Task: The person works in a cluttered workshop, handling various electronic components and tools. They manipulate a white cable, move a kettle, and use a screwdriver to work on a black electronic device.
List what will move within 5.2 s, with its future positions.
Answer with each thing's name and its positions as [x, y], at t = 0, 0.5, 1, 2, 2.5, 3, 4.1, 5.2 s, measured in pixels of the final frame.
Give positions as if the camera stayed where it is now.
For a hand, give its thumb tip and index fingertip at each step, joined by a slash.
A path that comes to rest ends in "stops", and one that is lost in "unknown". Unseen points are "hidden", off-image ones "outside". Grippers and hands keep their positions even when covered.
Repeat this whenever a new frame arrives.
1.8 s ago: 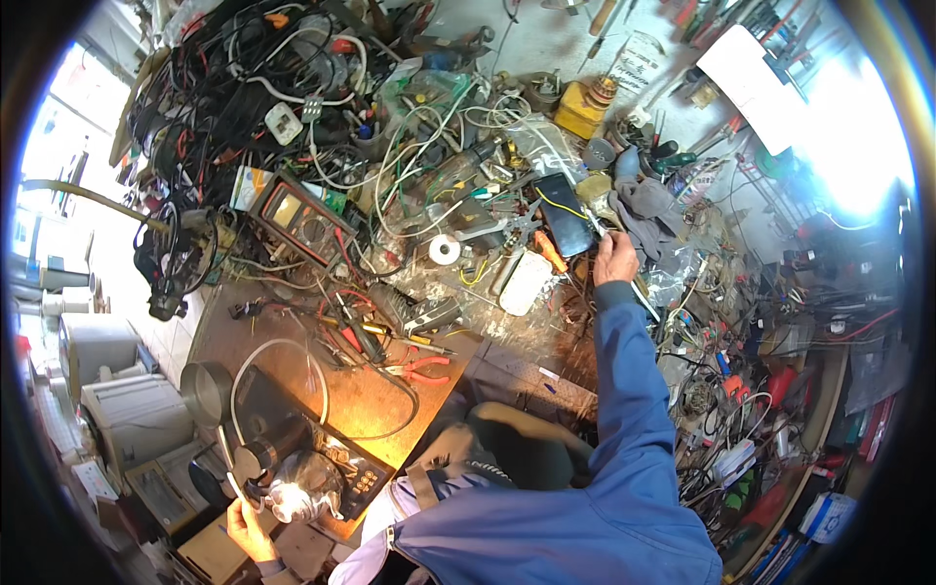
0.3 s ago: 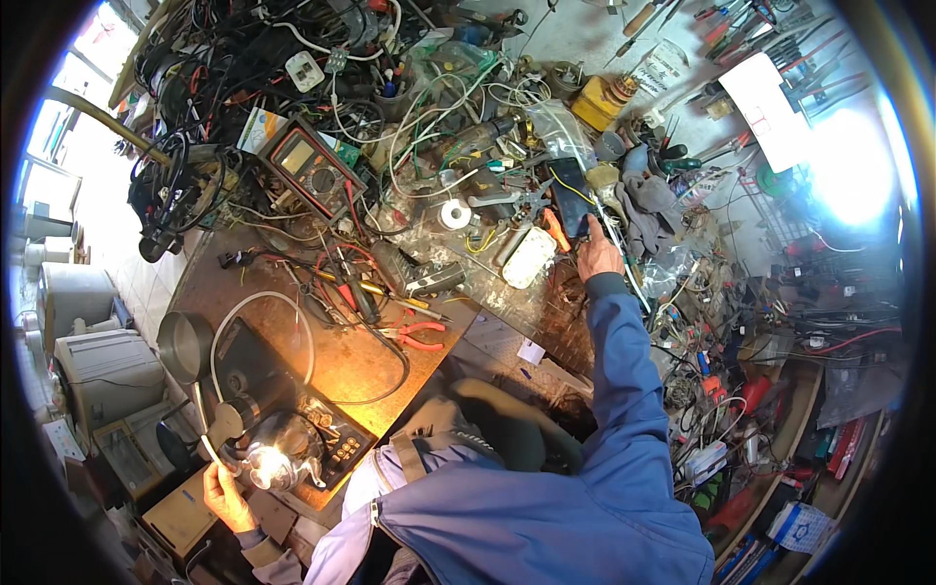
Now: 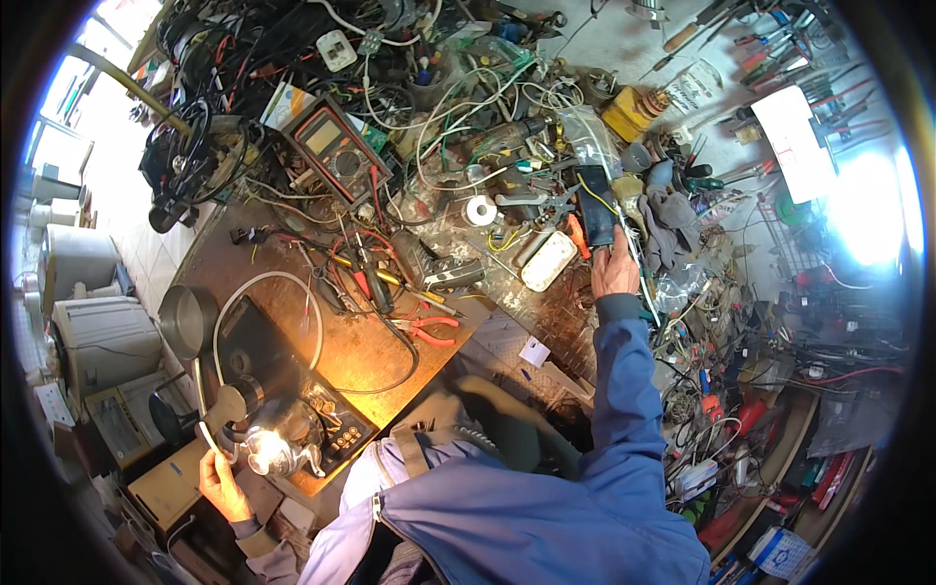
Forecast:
white flexible hose: [225, 309] [212, 329] [210, 335] [211, 339] [212, 337] [213, 340] [214, 341] [201, 361]
black power plug with cord: [259, 234] [259, 234] [259, 234] [258, 233] [249, 233] [239, 209] [233, 210] hidden
left hand: [217, 456]/[218, 451] [230, 457]/[231, 453] [232, 466]/[233, 461] [238, 478]/[240, 474] [237, 478]/[239, 475] [236, 478]/[235, 475] [236, 476]/[234, 473] [231, 453]/[228, 446]
right hand: [605, 249]/[617, 226] [446, 306]/[446, 297] [347, 307]/[350, 300] [271, 250]/[266, 234] [257, 238]/[262, 227] [234, 208]/[245, 201] [231, 209]/[240, 202] [399, 378]/[401, 366]

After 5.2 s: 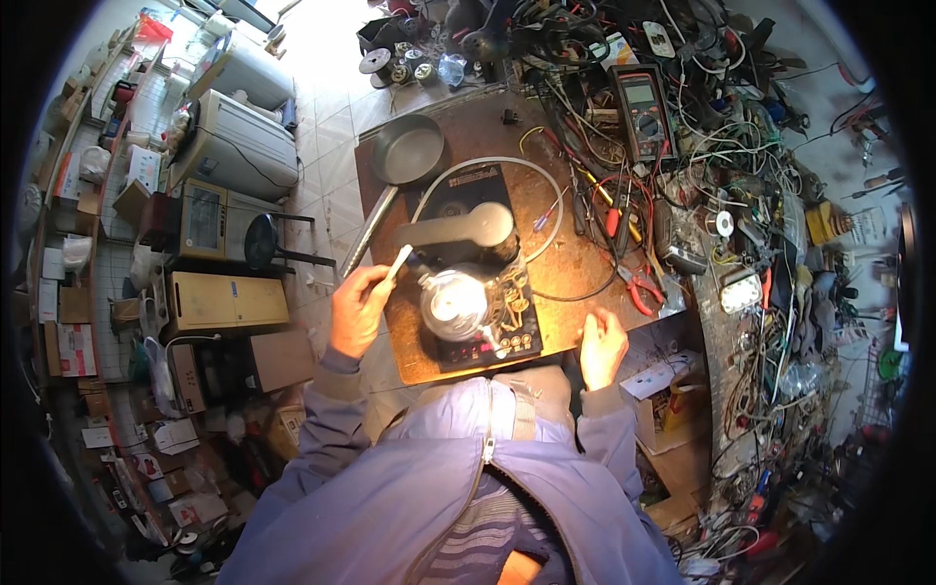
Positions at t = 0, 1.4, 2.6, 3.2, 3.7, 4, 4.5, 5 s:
white flexible hose: [437, 181] [401, 206] [409, 201] [406, 204] [396, 213] [399, 213] [412, 198] [425, 189]
left hand: [389, 283]/[390, 274] [385, 296]/[389, 285] [337, 231]/[347, 223] [307, 245]/[316, 234] [304, 252]/[314, 242] [311, 258]/[317, 244] [317, 265]/[322, 254] [328, 251]/[334, 239]
right hand: [590, 319]/[594, 311] [518, 395]/[526, 391] [521, 385]/[528, 381] [519, 375]/[543, 352] [513, 379]/[548, 348] [515, 377]/[552, 349] [513, 379]/[550, 352] [500, 380]/[537, 358]

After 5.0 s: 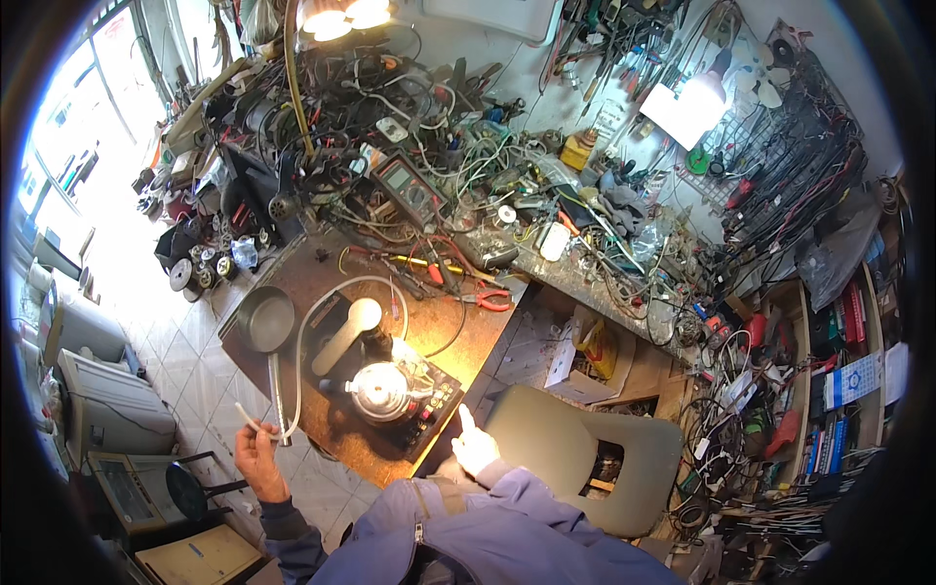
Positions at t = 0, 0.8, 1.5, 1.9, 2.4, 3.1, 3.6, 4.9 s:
white flexible hose: [300, 336] [299, 340] [298, 347] [296, 350] [296, 350] [295, 359] [295, 360] hidden
right hand: [456, 441]/[465, 404] [454, 424]/[454, 385] [461, 432]/[462, 391] [453, 431]/[448, 393] [459, 427]/[462, 386] [456, 424]/[456, 384] [459, 424]/[461, 383] [456, 445]/[458, 406]

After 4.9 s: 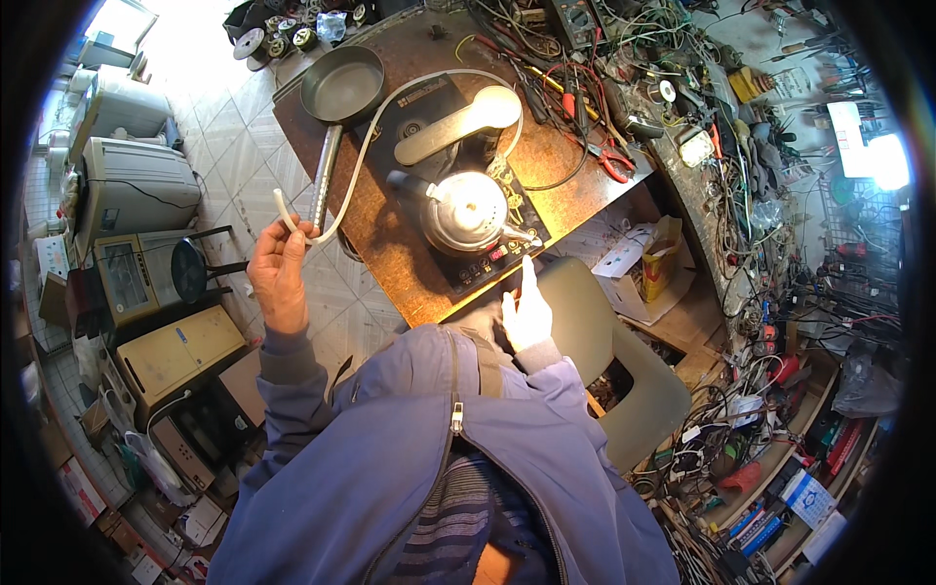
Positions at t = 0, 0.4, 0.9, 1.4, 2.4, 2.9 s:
right hand: [506, 299]/[530, 257] [507, 299]/[529, 257] [506, 299]/[529, 256] [508, 294]/[529, 252] [519, 283]/[541, 244] [512, 321]/[525, 300]

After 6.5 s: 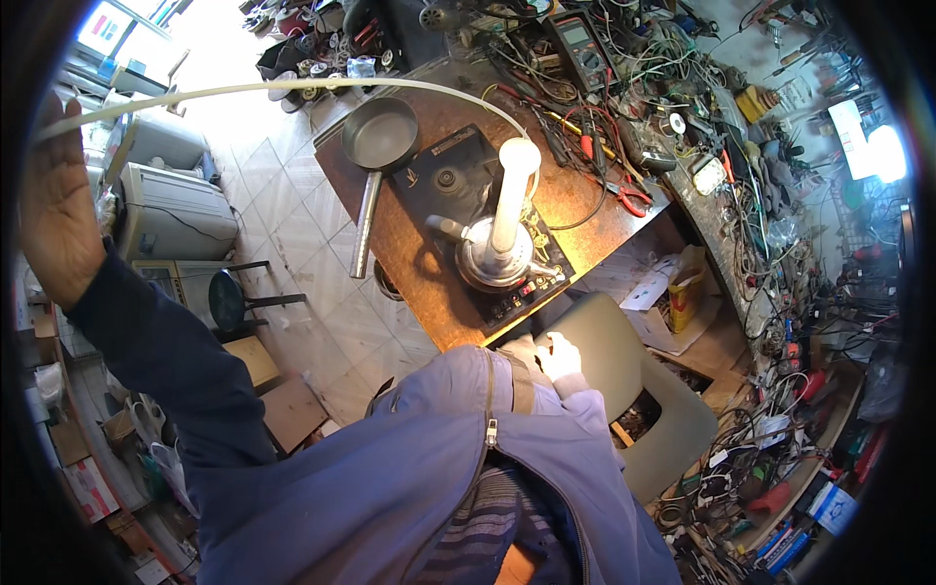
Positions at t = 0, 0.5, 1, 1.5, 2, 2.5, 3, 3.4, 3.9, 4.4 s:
white flexible hose: [300, 83] [273, 234] [312, 291] [338, 310] [350, 300] [353, 294] [388, 289] [402, 287] [408, 286] [401, 290]
right hand: [538, 347]/[548, 335] [536, 356]/[547, 343] [537, 369]/[547, 356] [536, 351]/[544, 336] [535, 339]/[544, 326] [522, 373]/[532, 363] [548, 333]/[558, 313] [557, 313]/[572, 273] [561, 313]/[578, 274] [555, 317]/[569, 276]

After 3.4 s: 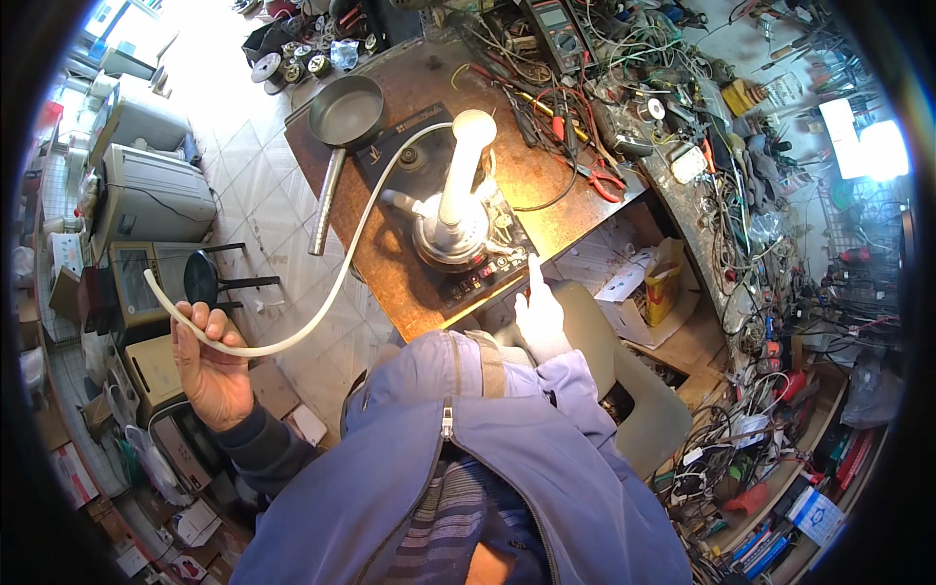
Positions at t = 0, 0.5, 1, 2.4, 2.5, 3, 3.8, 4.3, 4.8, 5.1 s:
white flexible hose: [348, 259] [355, 258] [347, 262] [349, 272] [349, 267] [357, 245] [360, 194] [369, 193] [372, 230] [368, 229]
left hand: [182, 329]/[184, 304] [188, 326]/[193, 304] [191, 332]/[196, 308] [204, 323]/[209, 299] [204, 321]/[210, 297] [267, 291]/[275, 277] [335, 257]/[342, 253] [343, 292]/[354, 292] [355, 343]/[368, 339] [352, 328]/[364, 323]
right hand: [523, 298]/[539, 257] [527, 299]/[546, 259] [521, 302]/[536, 260] [520, 341]/[530, 325] [519, 340]/[529, 325] [518, 339]/[526, 325] [530, 334]/[543, 322] [535, 123]/[541, 114] [460, 35]/[483, 32] [469, 41]/[490, 37]

